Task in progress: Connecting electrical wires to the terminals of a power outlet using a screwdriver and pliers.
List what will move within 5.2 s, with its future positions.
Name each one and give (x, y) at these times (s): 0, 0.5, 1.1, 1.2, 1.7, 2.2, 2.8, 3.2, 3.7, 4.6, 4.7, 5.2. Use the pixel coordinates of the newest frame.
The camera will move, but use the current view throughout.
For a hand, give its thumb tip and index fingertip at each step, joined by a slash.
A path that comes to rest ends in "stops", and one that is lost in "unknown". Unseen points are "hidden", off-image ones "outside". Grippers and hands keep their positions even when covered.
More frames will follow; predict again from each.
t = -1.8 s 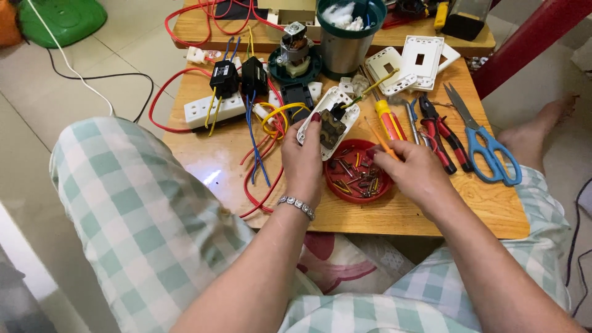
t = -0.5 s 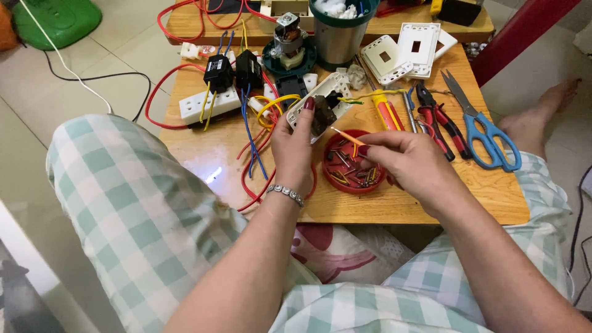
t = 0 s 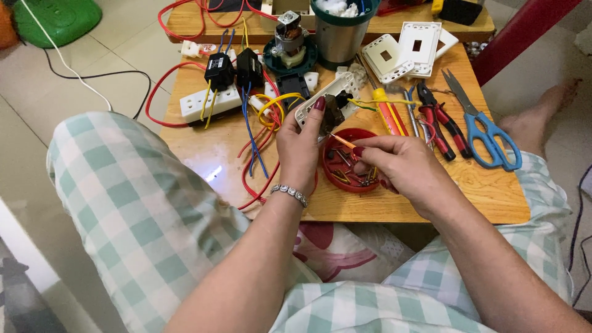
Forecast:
small orange screwdriver: (347, 143) (349, 145) (349, 145) (349, 144) (355, 153) (344, 145) (352, 150) (341, 140) (344, 139) (345, 141) (342, 140) (347, 142)
left hand: (320, 106)/(315, 106) (327, 108)/(318, 102) (326, 109)/(316, 101) (325, 108)/(316, 101) (324, 108)/(314, 101) (322, 105)/(312, 97) (320, 103)/(311, 97) (318, 105)/(311, 101) (298, 104)/(309, 113) (318, 104)/(313, 102) stops
right hand: (366, 158)/(356, 145) (364, 157)/(355, 150) (366, 157)/(351, 146) (367, 159)/(355, 146) (367, 153)/(355, 142) (359, 158)/(348, 147) (362, 153)/(363, 152) (361, 153)/(341, 142) (364, 151)/(350, 140) (363, 150)/(349, 142) (359, 151)/(344, 145) (367, 150)/(354, 140)

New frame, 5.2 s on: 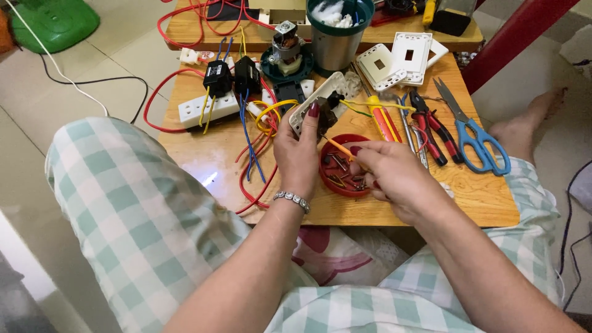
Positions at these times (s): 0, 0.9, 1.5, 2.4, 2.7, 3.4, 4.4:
right hand: (362, 158)/(350, 147) (361, 161)/(346, 154) (355, 165)/(344, 156) (348, 167)/(340, 152) (351, 157)/(338, 150) (354, 166)/(339, 151) (352, 165)/(341, 152)

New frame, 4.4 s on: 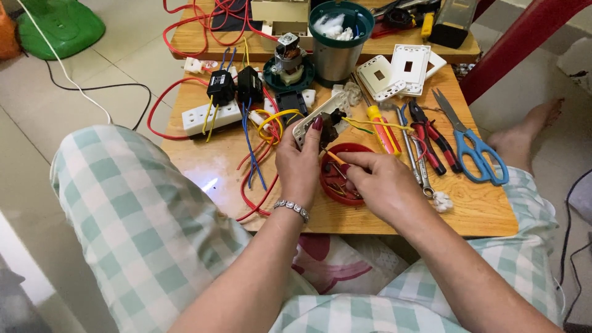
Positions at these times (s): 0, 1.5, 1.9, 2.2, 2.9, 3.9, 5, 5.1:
small orange screwdriver: (338, 159) (341, 164) (339, 162) (335, 158) (337, 159) (339, 162) (344, 162) (348, 164)

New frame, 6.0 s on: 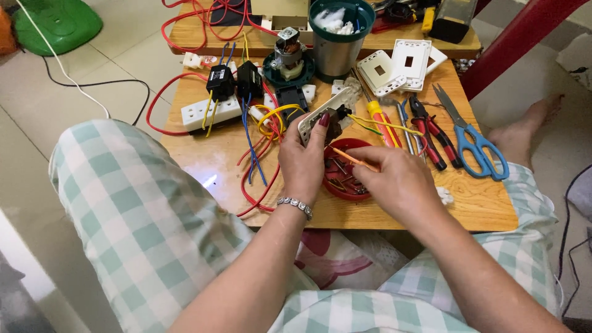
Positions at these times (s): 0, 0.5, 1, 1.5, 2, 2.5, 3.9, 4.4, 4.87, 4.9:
white power outlet with yellow and green wires: (327, 117) (330, 117) (328, 117) (323, 123) (337, 129) (335, 131) (334, 133) stops
small orange screwdriver: (355, 161) (344, 155) (350, 159) (360, 154) (383, 131) (375, 137) (362, 148) (366, 156) stops
left hand: (323, 120)/(313, 114) (328, 121)/(318, 115) (326, 119)/(316, 116) (305, 119)/(311, 132) (310, 116)/(316, 128) (310, 122)/(315, 127) (314, 119)/(321, 119) (323, 123)/(330, 120) (315, 125)/(327, 121) (314, 125)/(326, 121)
right hand: (362, 172)/(352, 157) (356, 171)/(346, 167) (361, 168)/(347, 154) (365, 164)/(356, 150) (394, 147)/(386, 136) (388, 155)/(382, 144) (382, 162)/(373, 150) (382, 167)/(374, 156) (382, 172)/(371, 145) (385, 170)/(372, 142)

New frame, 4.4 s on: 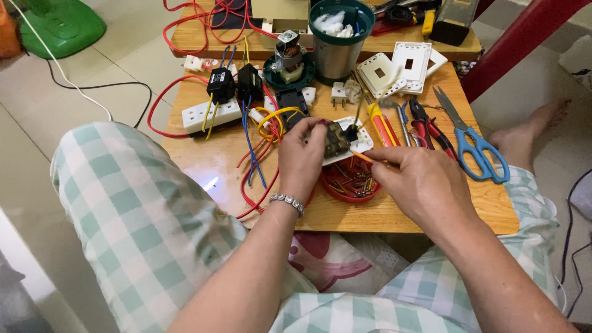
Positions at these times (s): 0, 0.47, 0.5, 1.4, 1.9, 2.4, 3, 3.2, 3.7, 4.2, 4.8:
white power outlet with yellow and green wires: (339, 141) (336, 139) (336, 139) (337, 144) (337, 144) (328, 139) (324, 127) (324, 124) (325, 127) (333, 137) (353, 157)
small orange screwdriver: (365, 158) (367, 158) (367, 157) (367, 157) (367, 159) (391, 144) (377, 151) (377, 153) (357, 157) (357, 165) (359, 181)
left hand: (323, 126)/(330, 123) (315, 128)/(327, 124) (314, 128)/(326, 124) (309, 127)/(329, 130) (313, 122)/(329, 132) (305, 128)/(308, 128) (306, 119)/(306, 120) (299, 117)/(307, 122) (299, 121)/(308, 125) (311, 126)/(315, 124) (338, 139)/(344, 134)
right hand: (381, 169)/(374, 159) (381, 174)/(370, 148) (384, 173)/(371, 144) (383, 162)/(373, 137) (381, 162)/(371, 140) (395, 152)/(384, 134) (392, 171)/(378, 153) (390, 167)/(379, 151) (360, 178)/(357, 165) (370, 168)/(367, 153) (369, 142)/(374, 143)

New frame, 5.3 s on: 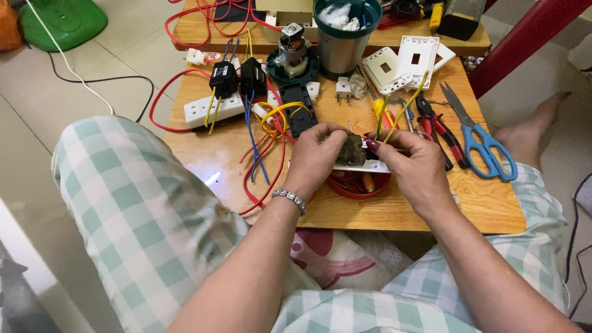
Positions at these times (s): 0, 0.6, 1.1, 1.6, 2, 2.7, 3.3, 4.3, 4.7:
white power outlet with yellow and green wires: (357, 154) (350, 136) stops
short red wire: (429, 138) (429, 138) (443, 108) (367, 135) (357, 142) (353, 139) (355, 135) (352, 145) (348, 143)
left hand: (341, 135)/(346, 134) (334, 130)/(335, 122) (329, 118)/(323, 113) (357, 123)/(359, 121) (352, 121)/(357, 125) (350, 124)/(353, 126) (340, 124)/(342, 128) (330, 119)/(333, 121) (333, 118)/(334, 121)
right hand: (372, 146)/(374, 142) (443, 143)/(441, 159) (450, 128)/(448, 127) (374, 154)/(369, 153) (362, 157)/(363, 152) (360, 153)/(356, 161) (368, 148)/(363, 156) (376, 144)/(360, 159) (363, 162)/(360, 172)

